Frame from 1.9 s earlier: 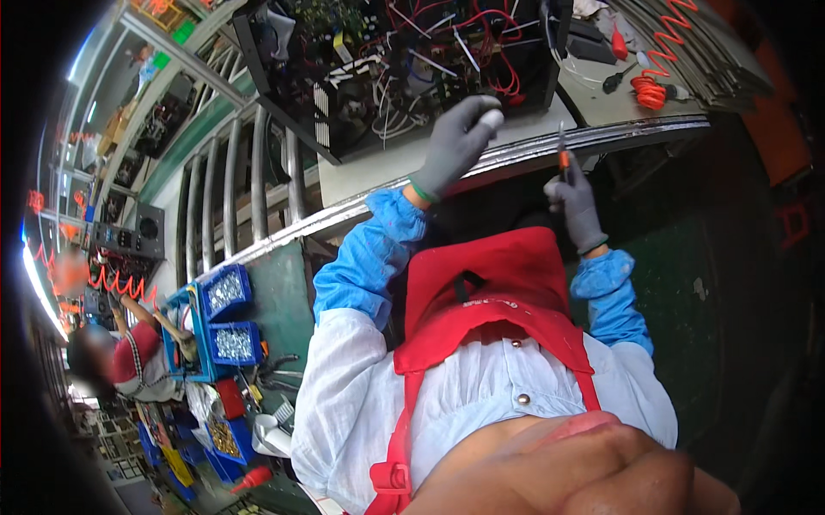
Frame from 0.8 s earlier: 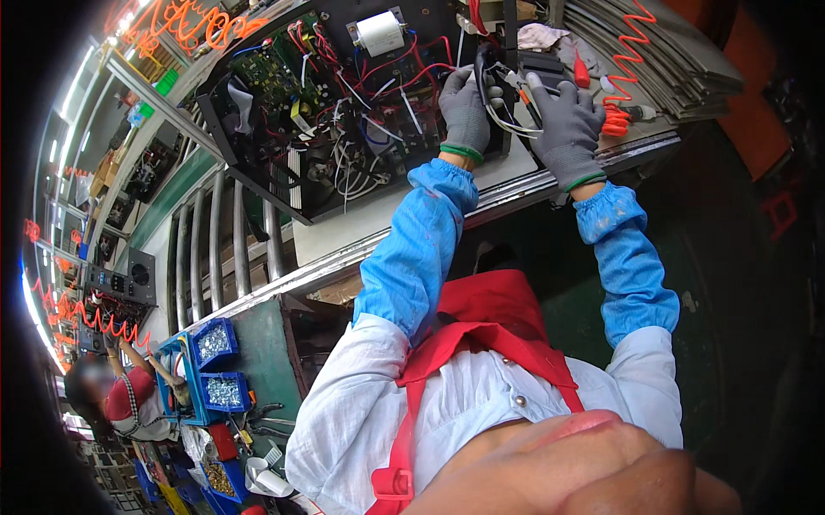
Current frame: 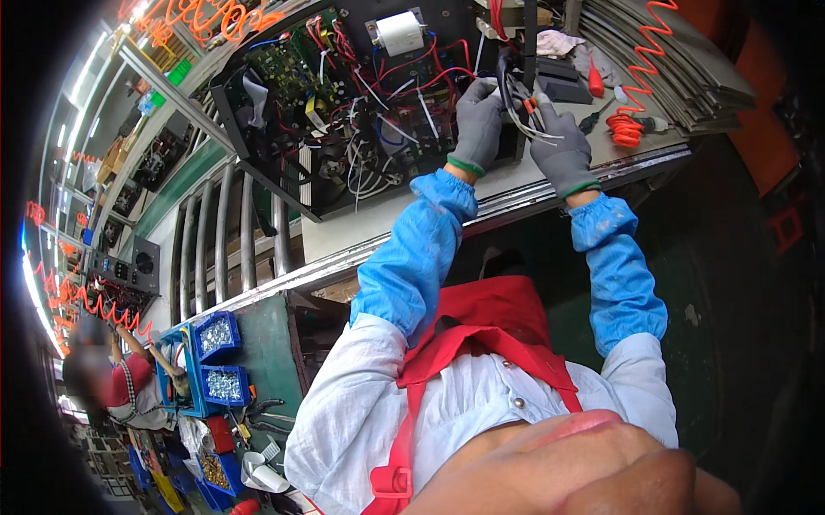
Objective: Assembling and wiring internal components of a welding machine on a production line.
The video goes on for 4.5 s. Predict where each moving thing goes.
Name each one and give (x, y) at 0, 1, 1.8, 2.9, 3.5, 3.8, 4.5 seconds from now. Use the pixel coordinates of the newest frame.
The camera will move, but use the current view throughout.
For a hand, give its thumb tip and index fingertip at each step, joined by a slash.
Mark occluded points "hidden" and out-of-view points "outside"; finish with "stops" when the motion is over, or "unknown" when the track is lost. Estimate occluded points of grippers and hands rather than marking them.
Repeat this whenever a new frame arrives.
orange-handled cutting pliers: (528, 102) (502, 86) (486, 131) hidden (489, 145) (465, 124) (450, 116)
bunch of white zip tie offcuts: hidden (486, 71) (446, 173) hidden (467, 137) (436, 130) (424, 146)
left hand: (501, 84)/(504, 83) (489, 52)/(484, 58) (448, 181)/(449, 180) (490, 117)/(485, 102) (468, 142)/(464, 138) (433, 130)/(428, 113) (426, 138)/(424, 122)
right hand: (541, 133)/(541, 95) (516, 116)/(508, 84) (475, 155)/(491, 129) (480, 159)/(489, 134) (497, 171)/(499, 132) (479, 151)/(475, 103) (467, 141)/(459, 102)

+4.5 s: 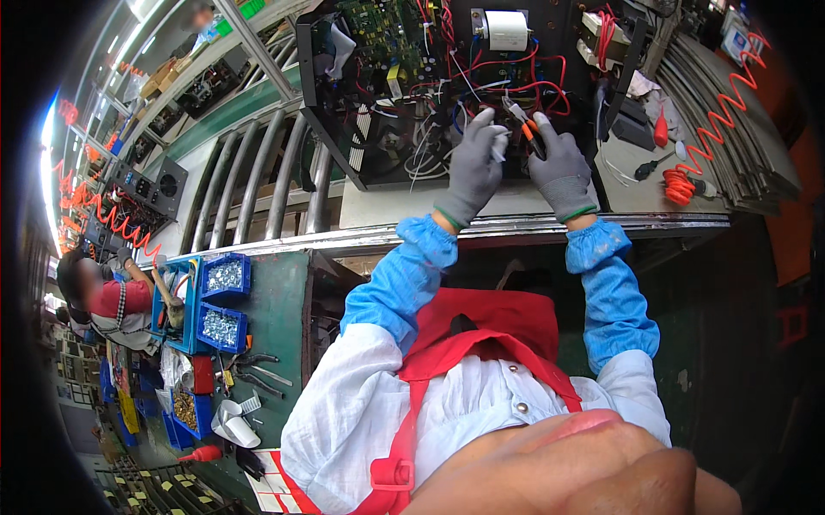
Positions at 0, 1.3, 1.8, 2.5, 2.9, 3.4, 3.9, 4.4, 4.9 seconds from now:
orange-handled cutting pliers: (526, 125) (494, 104) (488, 101) (499, 86) (490, 78) (480, 82) (483, 75) (480, 73) (470, 58)
bunch of white zip tie offcuts: (499, 147) (429, 90) (430, 88) (448, 133) (478, 106) (462, 99) (455, 80) (450, 84) (445, 64)
left hand: (502, 139)/(505, 124) (443, 86)/(453, 84) (446, 87)/(456, 85) (453, 129)/(459, 122) (464, 99)/(481, 74) (454, 98)/(465, 78) (444, 72)/(458, 54) (448, 78)/(456, 67) (429, 55)/(439, 33)
right hand: (536, 153)/(539, 114) (528, 114)/(509, 83) (512, 103)/(504, 80) (523, 110)/(510, 62) (507, 103)/(503, 56) (497, 102)/(494, 57) (497, 98)/(494, 59) (501, 94)/(488, 54) (480, 72)/(479, 25)

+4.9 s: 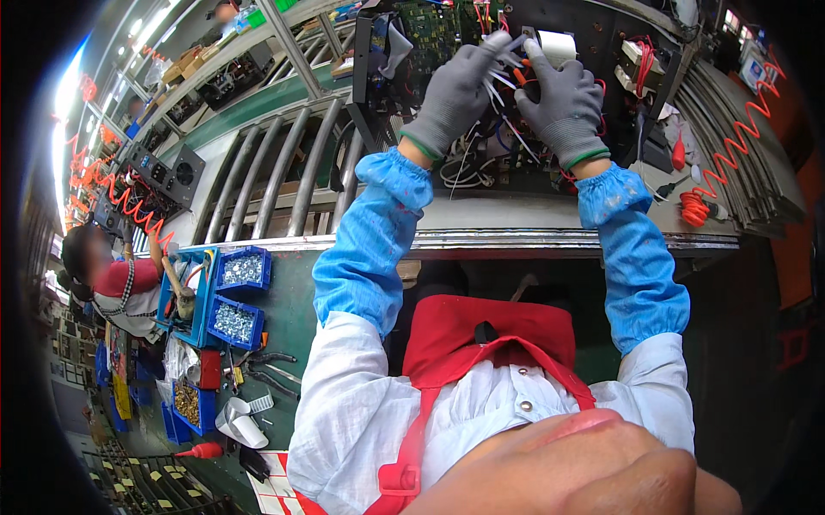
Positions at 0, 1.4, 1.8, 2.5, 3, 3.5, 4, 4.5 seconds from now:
orange-handled cutting pliers: (518, 73) (514, 121) (515, 122) (526, 143) (525, 144) (519, 141) (521, 143) (518, 151)
bunch of white zip tie offcuts: (499, 77) (498, 138) (492, 138) (507, 164) (485, 146) (486, 135) (485, 132) (473, 129)
left hand: (484, 66)/(496, 46) (497, 126)/(508, 112) (490, 123)/(494, 111) (504, 153)/(516, 139) (497, 128)/(496, 122) (493, 124)/(497, 121) (492, 123)/(497, 122) (477, 120)/(483, 117)
right hand: (526, 89)/(530, 43) (524, 140)/(529, 94) (521, 140)/(525, 102) (531, 168)/(544, 123) (533, 166)/(543, 124) (528, 164)/(541, 122) (527, 167)/(543, 126) (526, 177)/(533, 138)

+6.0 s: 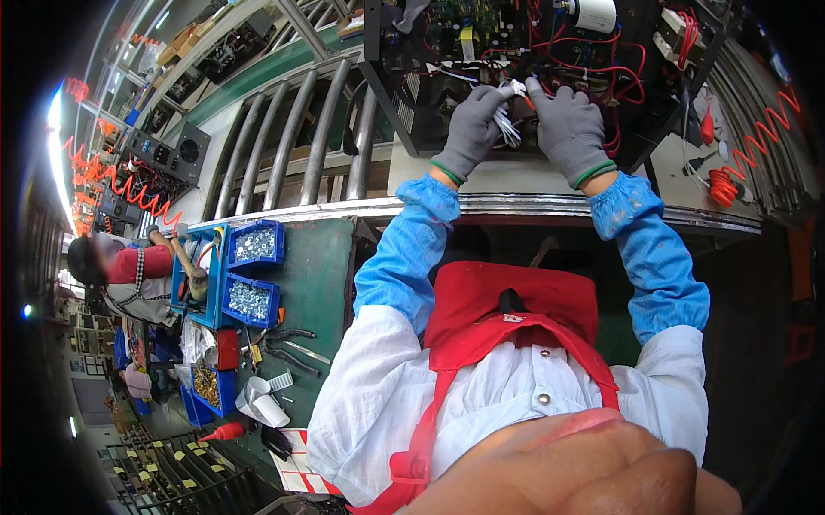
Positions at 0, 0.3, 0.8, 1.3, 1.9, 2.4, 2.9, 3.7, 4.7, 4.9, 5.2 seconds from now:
orange-handled cutting pliers: (530, 95) (540, 116) (528, 119) (524, 118) (531, 146) (533, 152) (548, 152) (547, 142) (541, 170) (551, 171) (527, 162)
bunch of white zip tie offcuts: (505, 125) (473, 125) (505, 135) (502, 133) (502, 151) (510, 144) (504, 128) (505, 131) (487, 156) (497, 160) (489, 157)
left hand: (499, 111)/(513, 92) (475, 105)/(477, 92) (496, 124)/(512, 105) (501, 120)/(510, 105) (496, 149)/(502, 125) (500, 146)/(505, 130) (490, 136)/(501, 116) (497, 138)/(504, 120) (490, 150)/(494, 138) (493, 154)/(501, 139) (484, 163)/(498, 140)
right hand: (553, 120)/(533, 81) (555, 141)/(546, 99) (543, 143)/(539, 94) (542, 139)/(535, 94) (536, 164)/(534, 121) (535, 174)/(539, 140) (550, 158)/(537, 160) (541, 166)/(553, 133) (542, 193)/(552, 158) (546, 192)/(559, 158) (528, 187)/(539, 149)

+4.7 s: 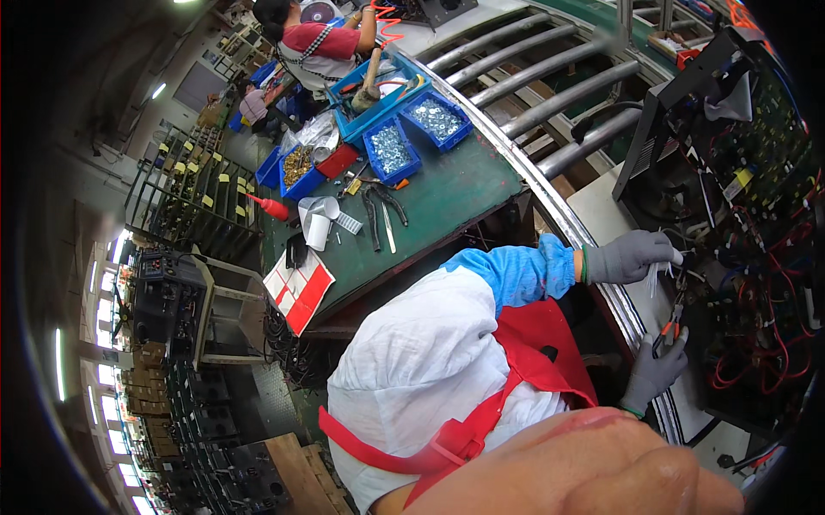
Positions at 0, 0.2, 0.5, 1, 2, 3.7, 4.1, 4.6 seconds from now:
orange-handled cutting pliers: (673, 323) (676, 334) (677, 309) (674, 296) (698, 252) (690, 242) (652, 282) (649, 280)
bunch of white zip tie offcuts: (659, 269) (660, 281) (659, 272) (654, 289) (689, 229) (649, 208) hidden hidden
left hand: (664, 268)/(677, 266) (663, 274)/(680, 273) (651, 271)/(677, 271) (660, 279)/(682, 280) (689, 207)/(714, 194) (652, 184)/(663, 176) (462, 40)/(461, 30) (511, 71)/(516, 66)
right hand: (653, 338)/(688, 327) (656, 341)/(690, 333) (652, 322)/(689, 312) (653, 308)/(692, 297) (673, 263)/(717, 238) (676, 260)/(703, 229) (643, 307)/(668, 281) (642, 300)/(662, 280)

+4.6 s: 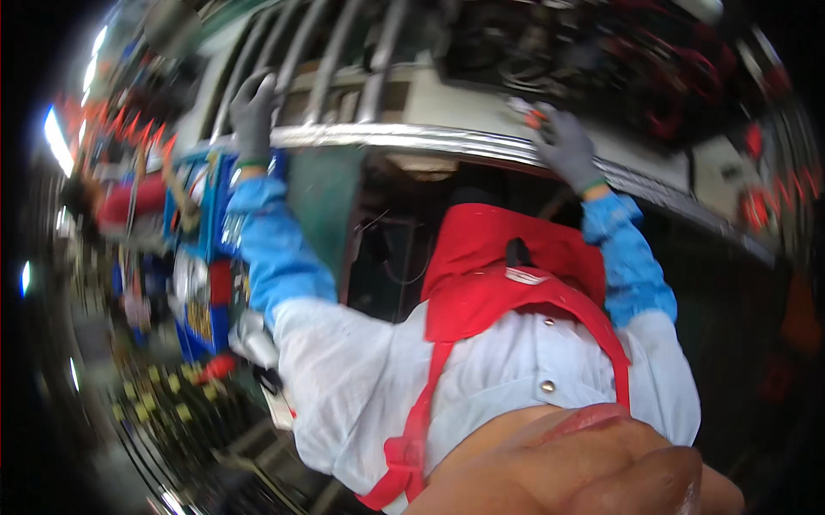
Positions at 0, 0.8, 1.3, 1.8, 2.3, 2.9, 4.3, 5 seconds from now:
orange-handled cutting pliers: (531, 117) (713, 186) (711, 169) stops
black-sleeved cable with white wires: (754, 167) (754, 167) (754, 167) (754, 167) (744, 154) (753, 210) (725, 173) hidden
left hand: (271, 78)/(272, 72) (506, 127)/(509, 118) (557, 181)/(559, 170) (539, 199)/(543, 188) (540, 203)/(541, 193) (588, 177)/(593, 150) (624, 130)/(626, 125) (618, 165)/(622, 135)
right hand: (540, 137)/(540, 109) (701, 189)/(714, 196) (654, 138)/(662, 129) (650, 129)/(642, 131) (722, 148)/(698, 128) (742, 239)/(728, 217) (639, 125)/(628, 127) (633, 150)/(622, 140)

